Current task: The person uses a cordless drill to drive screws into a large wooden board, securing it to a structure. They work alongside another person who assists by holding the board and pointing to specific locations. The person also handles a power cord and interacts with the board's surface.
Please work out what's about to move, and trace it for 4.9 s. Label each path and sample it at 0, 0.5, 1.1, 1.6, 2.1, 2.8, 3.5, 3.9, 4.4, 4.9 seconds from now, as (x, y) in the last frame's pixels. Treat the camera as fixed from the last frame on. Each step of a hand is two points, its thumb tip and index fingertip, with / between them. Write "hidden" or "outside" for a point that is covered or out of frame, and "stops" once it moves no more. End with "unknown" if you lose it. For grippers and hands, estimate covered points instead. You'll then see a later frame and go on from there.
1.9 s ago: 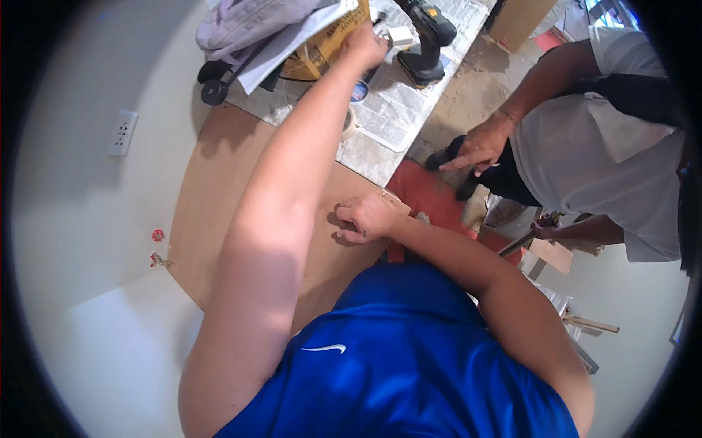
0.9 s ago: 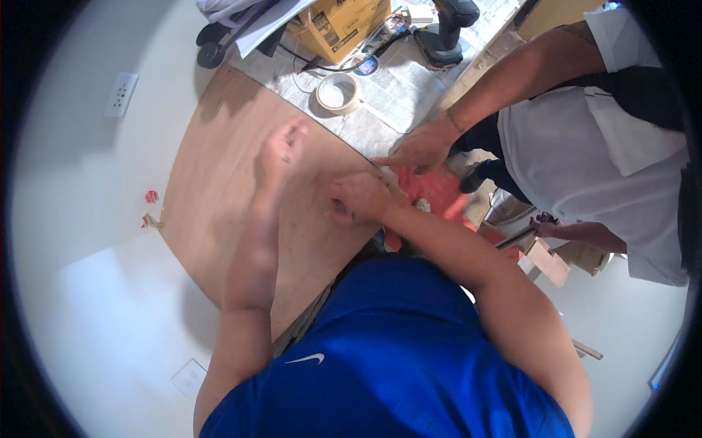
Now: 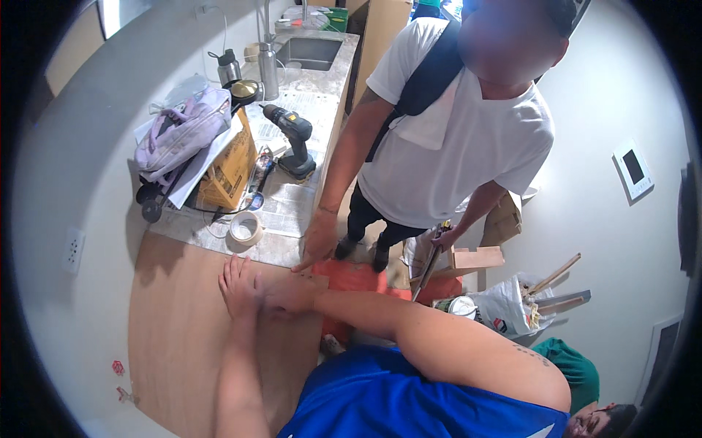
right hand: (276, 315)/(278, 304) (275, 312)/(278, 302) (274, 312)/(278, 301) (274, 313)/(278, 301) (275, 311)/(276, 300) (275, 312)/(274, 299) (274, 313)/(277, 300) (277, 312)/(272, 302) (275, 313)/(278, 301) (290, 343)/(282, 328)

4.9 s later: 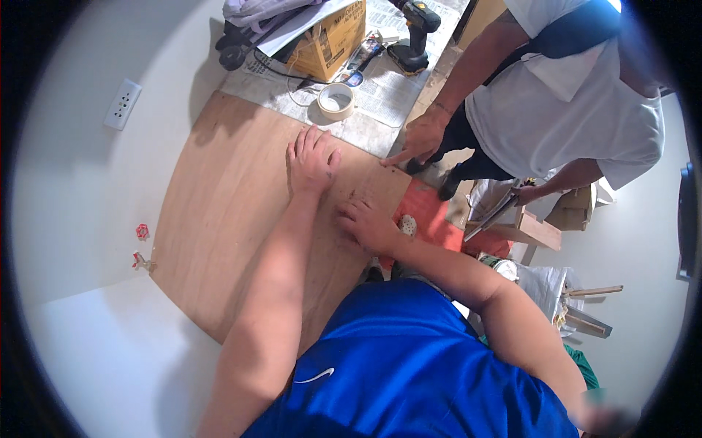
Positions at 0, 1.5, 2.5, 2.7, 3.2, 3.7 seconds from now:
right hand: (342, 238)/(339, 218) (342, 206)/(342, 197) (361, 219)/(358, 197) (393, 202)/(392, 195) (380, 210)/(357, 217) (389, 205)/(362, 220)

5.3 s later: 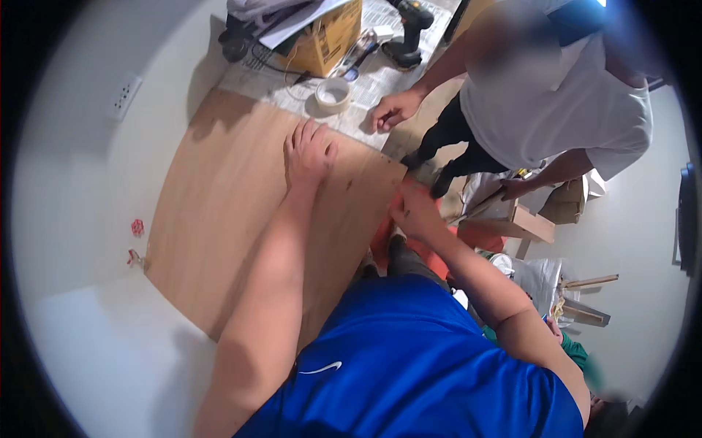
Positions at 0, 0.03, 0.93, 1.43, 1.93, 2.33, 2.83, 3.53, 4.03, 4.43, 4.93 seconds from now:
left hand: (331, 144)/(320, 126) (331, 144)/(320, 125) (332, 144)/(320, 125) (327, 147)/(316, 127) (328, 147)/(317, 128) (329, 145)/(319, 126) (336, 143)/(321, 124) (219, 251)/(196, 255) stops
right hand: (391, 207)/(393, 186) (392, 206)/(393, 184) (387, 191)/(383, 166) (366, 206)/(378, 188) (360, 214)/(373, 182) (361, 216)/(374, 177) (367, 214)/(383, 173) (354, 213)/(352, 192) (347, 215)/(345, 200) stops

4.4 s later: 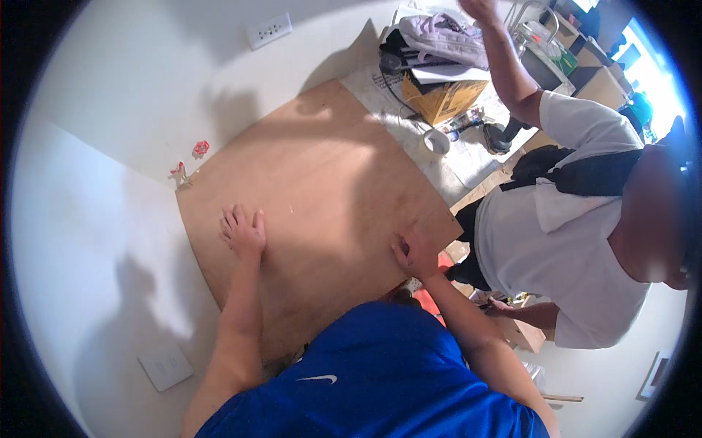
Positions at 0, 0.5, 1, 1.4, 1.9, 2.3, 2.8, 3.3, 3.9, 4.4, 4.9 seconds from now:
left hand: (259, 215)/(235, 207) (258, 216)/(235, 207) (258, 215)/(234, 207) (258, 214)/(234, 206) (260, 214)/(237, 206) (260, 217)/(237, 206) (258, 215)/(234, 207) (258, 215)/(234, 207) (411, 190)/(387, 182) (242, 195)/(227, 190) (246, 203)/(231, 197)
right hand: (394, 246)/(399, 235) (391, 246)/(396, 234) (394, 246)/(398, 233) (393, 244)/(398, 232) (394, 245)/(399, 233) (392, 245)/(397, 234) (391, 246)/(396, 235) (391, 246)/(398, 233) (459, 253)/(450, 268) (387, 239)/(393, 243) (388, 246)/(397, 248)

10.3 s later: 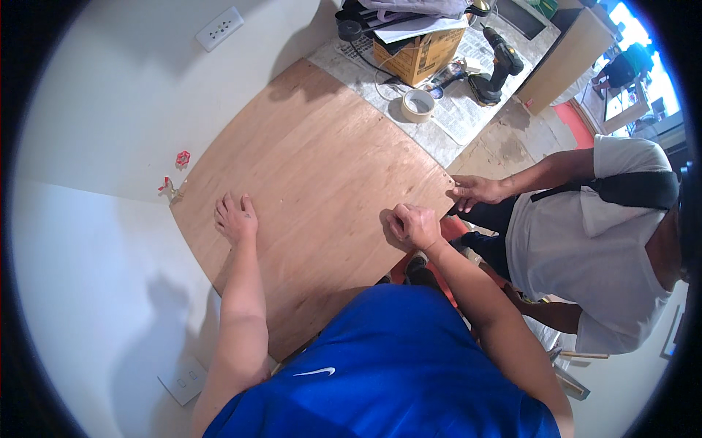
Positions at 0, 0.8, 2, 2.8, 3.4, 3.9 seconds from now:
left hand: (246, 197)/(226, 194) (246, 199)/(227, 195) (251, 195)/(231, 193) (246, 198)/(227, 195) (254, 183)/(231, 175) (303, 161)/(277, 152)
right hand: (392, 217)/(403, 219) (392, 219)/(402, 219) (399, 212)/(406, 212) (393, 218)/(402, 216) (410, 231)/(415, 222) (424, 215)/(429, 205)

